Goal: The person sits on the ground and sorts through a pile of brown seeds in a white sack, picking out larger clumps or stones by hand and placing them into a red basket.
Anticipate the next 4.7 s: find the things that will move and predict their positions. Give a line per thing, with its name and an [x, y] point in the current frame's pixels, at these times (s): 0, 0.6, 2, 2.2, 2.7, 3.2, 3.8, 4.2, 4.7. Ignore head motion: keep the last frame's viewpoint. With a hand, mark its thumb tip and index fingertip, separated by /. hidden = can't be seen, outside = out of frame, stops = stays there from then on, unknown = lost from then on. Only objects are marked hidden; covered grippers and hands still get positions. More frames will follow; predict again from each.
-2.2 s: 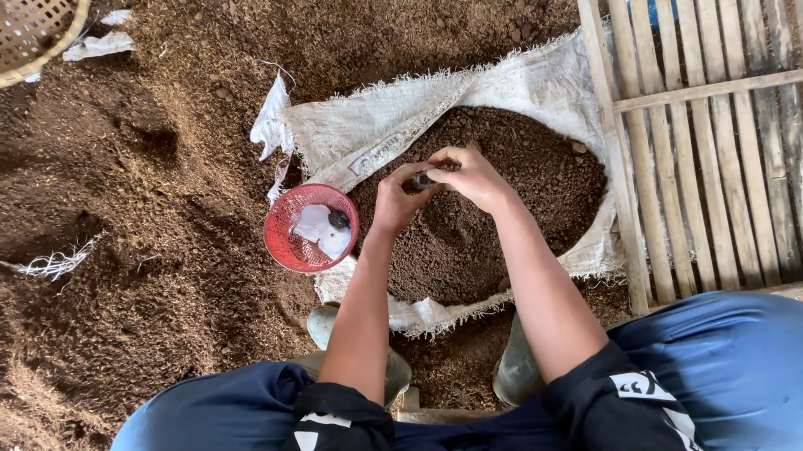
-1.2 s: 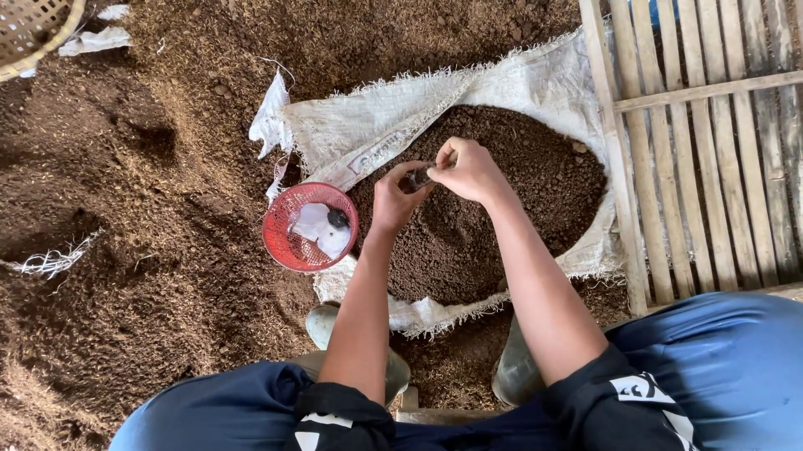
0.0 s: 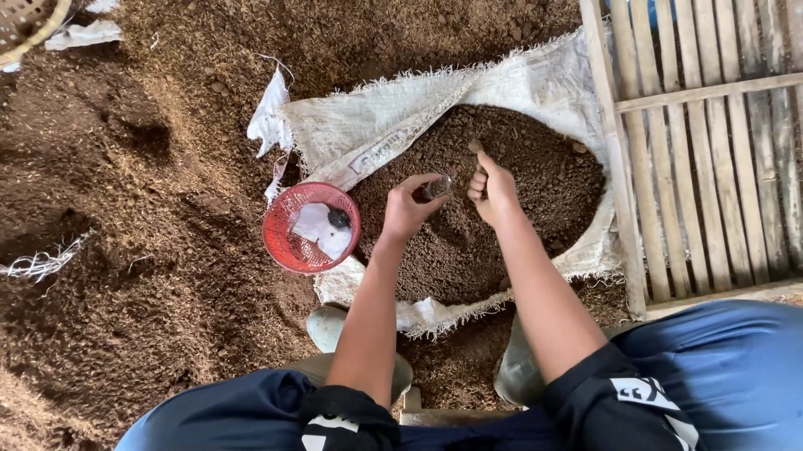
left hand: [444, 196]/[438, 176] [458, 200]/[452, 180] stops
right hand: [481, 154]/[481, 172] [501, 114]/[494, 151] [497, 118]/[492, 157] [495, 119]/[493, 158] [490, 119]/[489, 161] [492, 120]/[491, 162] stops

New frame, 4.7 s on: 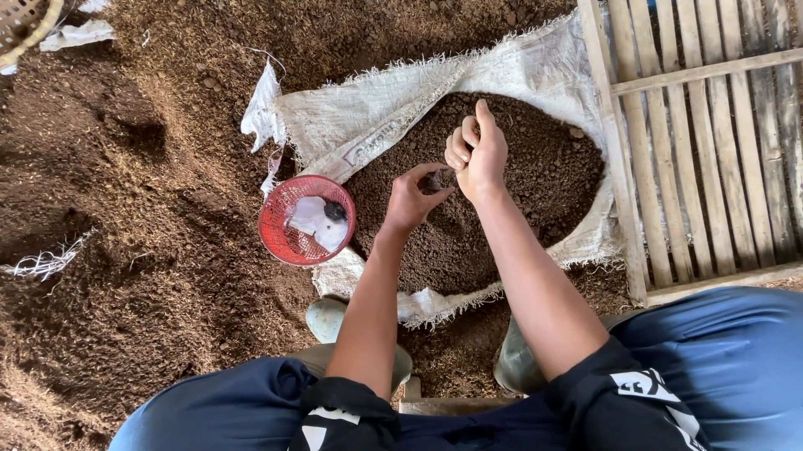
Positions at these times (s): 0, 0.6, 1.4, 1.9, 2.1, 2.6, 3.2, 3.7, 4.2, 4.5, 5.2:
small clear plastic seedling bag: [434, 182] [434, 181] [426, 180] [429, 183] [430, 183] [432, 183] [434, 184] [433, 184] [434, 183] [434, 178] [417, 166]
left hand: [450, 191]/[445, 168] [450, 192]/[445, 166] [440, 190]/[435, 167] [449, 203]/[440, 177] [450, 203]/[441, 179] [452, 204]/[444, 182] [452, 201]/[445, 175] [451, 202]/[446, 177] [452, 202]/[446, 176] [445, 192]/[438, 169] [429, 167]/[410, 150]
right hand: [481, 102]/[478, 145] [476, 103]/[476, 144] [455, 144]/[459, 154] [442, 175]/[440, 169] [437, 168]/[437, 161] [439, 174]/[436, 171] [435, 182]/[437, 168] [433, 185]/[434, 169] [434, 184]/[438, 170] [427, 166]/[429, 164] [412, 151]/[428, 149]

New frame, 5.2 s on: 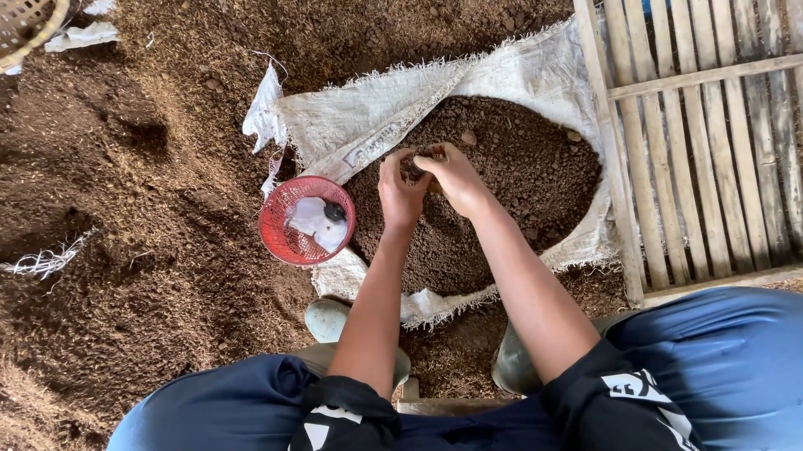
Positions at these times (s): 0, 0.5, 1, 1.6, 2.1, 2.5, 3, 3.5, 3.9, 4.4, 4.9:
small clear plastic seedling bag: [417, 167] [433, 164] [432, 170] [432, 172] [427, 172] [425, 176] stops
left hand: [429, 167]/[410, 151] [439, 182]/[428, 149] [443, 180]/[436, 153] [443, 183]/[435, 156] [440, 185]/[430, 159] [442, 183]/[432, 157] [444, 183]/[435, 156] [443, 183]/[434, 159] [443, 184]/[436, 158] [447, 186]/[439, 158] [439, 185]/[429, 160]
right hand: [412, 152]/[427, 150] [432, 163]/[431, 160] [429, 168]/[429, 165] [427, 163]/[427, 168] [437, 167]/[442, 163] stops

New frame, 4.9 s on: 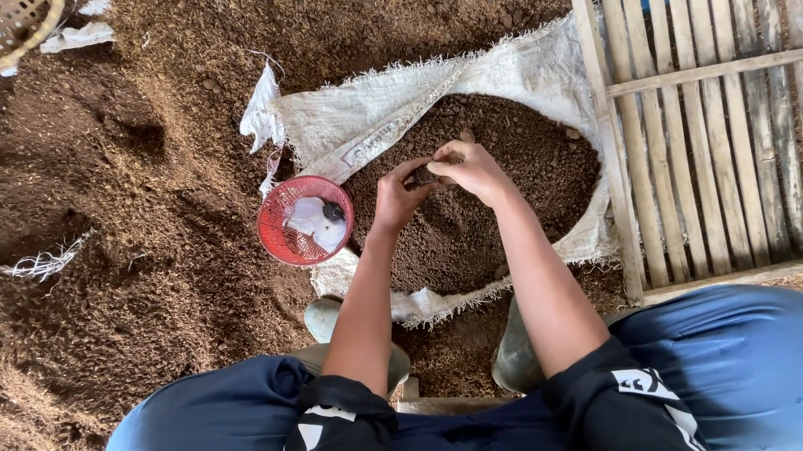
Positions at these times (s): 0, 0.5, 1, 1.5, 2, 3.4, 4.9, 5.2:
small clear plastic seedling bag: [422, 177] [417, 178] [416, 176] [410, 166] [422, 137] [444, 173] stops
left hand: [438, 185]/[427, 159] [432, 186]/[422, 163] [434, 186]/[423, 162] [422, 172]/[410, 149] [434, 144]/[423, 120] [456, 184]/[452, 156] stops
right hand: [430, 169]/[435, 161] [425, 184]/[431, 171] [429, 179]/[431, 176] [451, 173]/[445, 171] [442, 166]/[457, 152] [483, 82]/[482, 123] [482, 85]/[482, 127] [485, 84]/[487, 124]

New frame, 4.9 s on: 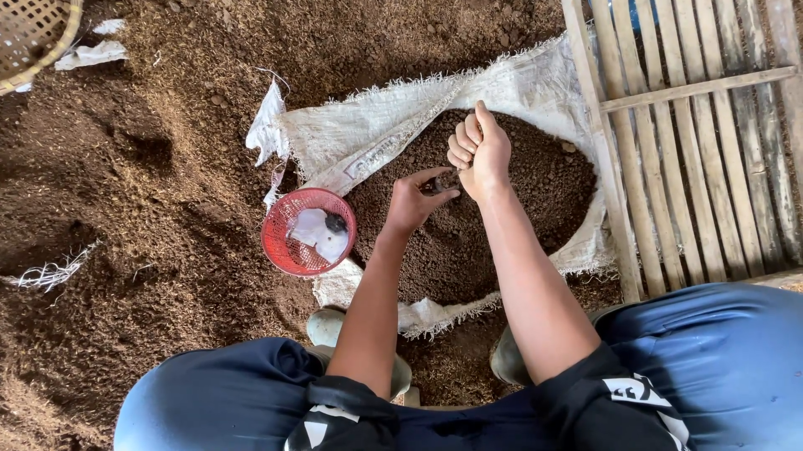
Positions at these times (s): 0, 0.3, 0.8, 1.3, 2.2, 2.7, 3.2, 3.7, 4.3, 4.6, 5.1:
small clear plastic seedling bag: [443, 183] [441, 182] [419, 182] [418, 183] [417, 184] [421, 182] [428, 184] [426, 182] [426, 184] [425, 182] [422, 177]
left hand: [456, 196]/[449, 170] [456, 195]/[447, 169] [436, 188]/[424, 168] [435, 191]/[423, 170] [433, 192]/[422, 170] [433, 189]/[425, 165] [444, 193]/[434, 167] [440, 195]/[432, 170] [440, 196]/[431, 169] [439, 193]/[428, 167] [433, 187]/[421, 162]
right hand: [481, 102]/[480, 142] [484, 101]/[485, 139] [429, 167]/[428, 160] [428, 183]/[426, 178] [432, 213]/[449, 194] [463, 160]/[457, 171] [470, 96]/[467, 136] [474, 95]/[463, 134] [474, 96]/[468, 135] [482, 96]/[473, 130] [419, 143]/[423, 155]

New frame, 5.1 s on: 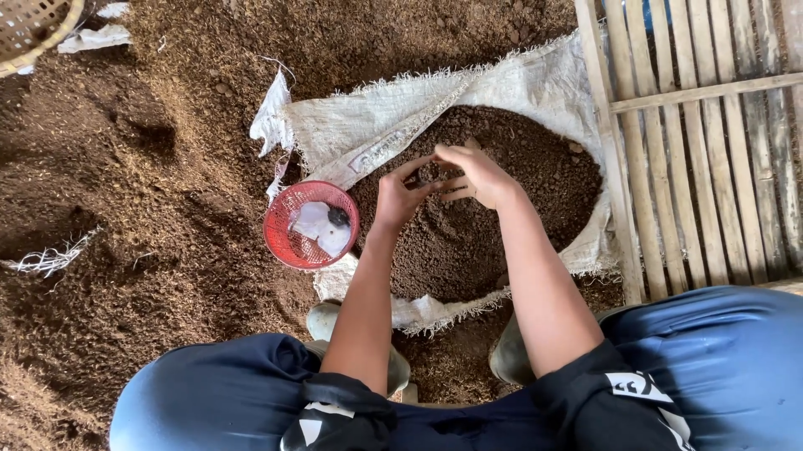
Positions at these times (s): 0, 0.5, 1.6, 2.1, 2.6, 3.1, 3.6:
small clear plastic seedling bag: [429, 173] [427, 176] [425, 175] [422, 174] [421, 172] [421, 159] [439, 150]
left hand: [440, 183]/[429, 157] [439, 186]/[429, 158] [438, 181]/[427, 157] [441, 179]/[428, 155] [439, 176]/[428, 154] [434, 165]/[425, 143] [422, 169]/[423, 152]
right hand: [428, 137]/[431, 150] [428, 160]/[433, 159] [425, 161]/[430, 159] [422, 162]/[429, 159] [423, 157]/[428, 160] [443, 150]/[430, 149] [435, 162]/[443, 146]

